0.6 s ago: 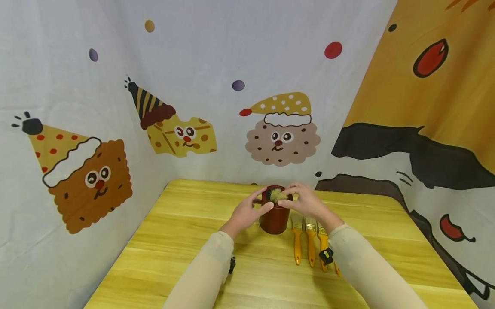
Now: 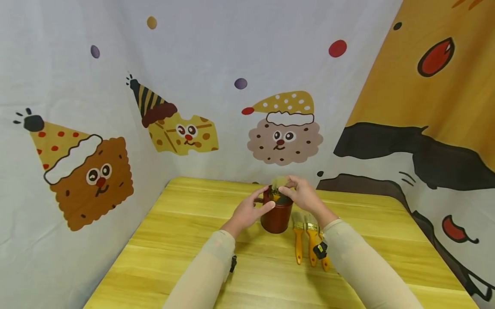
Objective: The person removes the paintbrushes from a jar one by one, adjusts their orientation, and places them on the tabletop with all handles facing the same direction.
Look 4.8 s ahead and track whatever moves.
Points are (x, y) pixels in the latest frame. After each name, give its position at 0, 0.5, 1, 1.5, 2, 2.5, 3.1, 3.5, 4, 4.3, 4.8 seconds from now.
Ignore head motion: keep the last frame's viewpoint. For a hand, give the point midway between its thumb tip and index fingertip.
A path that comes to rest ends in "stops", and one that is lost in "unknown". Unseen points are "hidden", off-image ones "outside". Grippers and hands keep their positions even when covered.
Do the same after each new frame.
narrow paintbrush with orange handle: (278, 190) (285, 182) (327, 170) (349, 199) (351, 225) (349, 242) (350, 248) stops
right hand: (281, 187) (290, 165) (340, 150) (359, 177) (352, 204) (348, 218) (348, 226) (348, 228) stops

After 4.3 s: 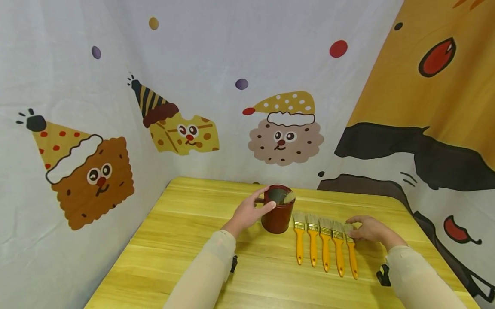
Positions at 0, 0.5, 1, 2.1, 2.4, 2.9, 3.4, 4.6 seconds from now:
narrow paintbrush with orange handle: (352, 250) (351, 250) (350, 251) (351, 260) stops
narrow paintbrush with orange handle: (289, 198) (289, 198) (289, 198) (289, 198) (289, 198) (289, 197) (285, 193) (277, 189)
right hand: (350, 230) (350, 231) (350, 230) (306, 201) (296, 198) (292, 194) (284, 192) (277, 183)

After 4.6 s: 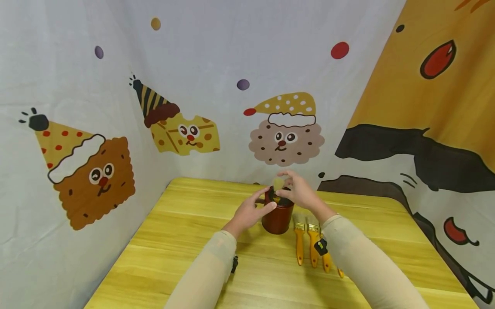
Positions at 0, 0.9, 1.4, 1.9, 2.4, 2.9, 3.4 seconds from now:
narrow paintbrush with orange handle: (278, 190) (360, 197) (367, 235) (363, 252) (364, 257) stops
right hand: (278, 183) (370, 176) (370, 211) (363, 230) stops

